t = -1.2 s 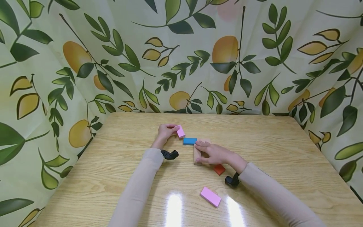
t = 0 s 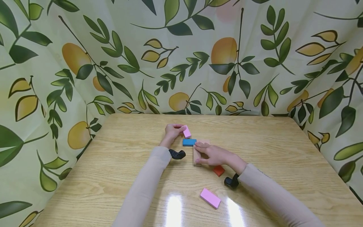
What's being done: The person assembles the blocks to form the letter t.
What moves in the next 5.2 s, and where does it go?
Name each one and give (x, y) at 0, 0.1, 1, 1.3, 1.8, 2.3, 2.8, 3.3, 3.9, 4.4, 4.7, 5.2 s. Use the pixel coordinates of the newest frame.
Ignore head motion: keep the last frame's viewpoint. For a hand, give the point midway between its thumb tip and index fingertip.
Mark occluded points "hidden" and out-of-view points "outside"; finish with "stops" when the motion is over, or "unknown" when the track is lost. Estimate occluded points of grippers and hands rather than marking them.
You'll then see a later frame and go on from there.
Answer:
pink rectangular block: (187, 132) (187, 132) (187, 133) (189, 133) (190, 133) (190, 133) (192, 133) (193, 133) stops
left hand: (186, 126) (187, 127) (189, 129) (190, 129) (191, 130) (191, 130) (192, 131) (193, 131) (194, 131) stops

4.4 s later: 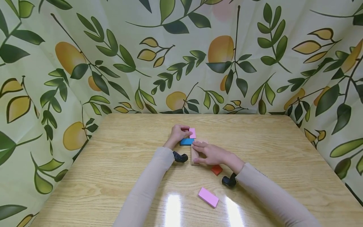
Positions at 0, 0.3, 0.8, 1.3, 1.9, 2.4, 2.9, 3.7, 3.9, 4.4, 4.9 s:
left hand: (193, 131) (193, 130) (194, 131) (194, 131) (193, 131) (193, 136) (194, 141) (196, 149) stops

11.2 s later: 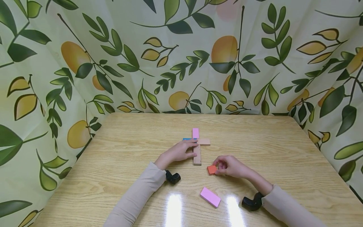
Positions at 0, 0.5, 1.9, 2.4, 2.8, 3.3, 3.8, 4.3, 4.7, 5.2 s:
red square block: (212, 170) (211, 170) (207, 169) (207, 170) (206, 170) (205, 170) stops
right hand: (217, 172) (215, 172) (212, 172) (211, 172) (210, 173) (209, 173) (209, 174) stops

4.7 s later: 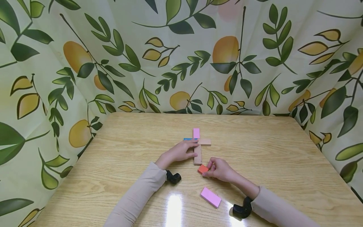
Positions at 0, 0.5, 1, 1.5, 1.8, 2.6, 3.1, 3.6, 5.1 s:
right hand: (208, 174) (207, 174) (206, 175) (206, 175) (206, 175) (207, 176) (211, 180) (211, 188) (216, 203)

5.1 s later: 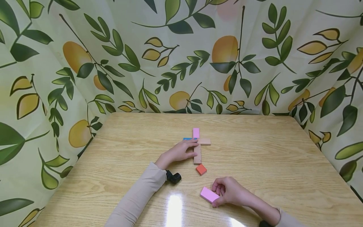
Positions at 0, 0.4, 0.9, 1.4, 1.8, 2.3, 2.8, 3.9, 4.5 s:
pink rectangular block: (210, 196) (211, 195) (211, 193) (212, 191) (213, 190) (213, 189) (213, 187) (215, 184) (215, 182)
right hand: (215, 202) (215, 202) (216, 200) (216, 197) (217, 195) (217, 193) (218, 191) (219, 188) (219, 186)

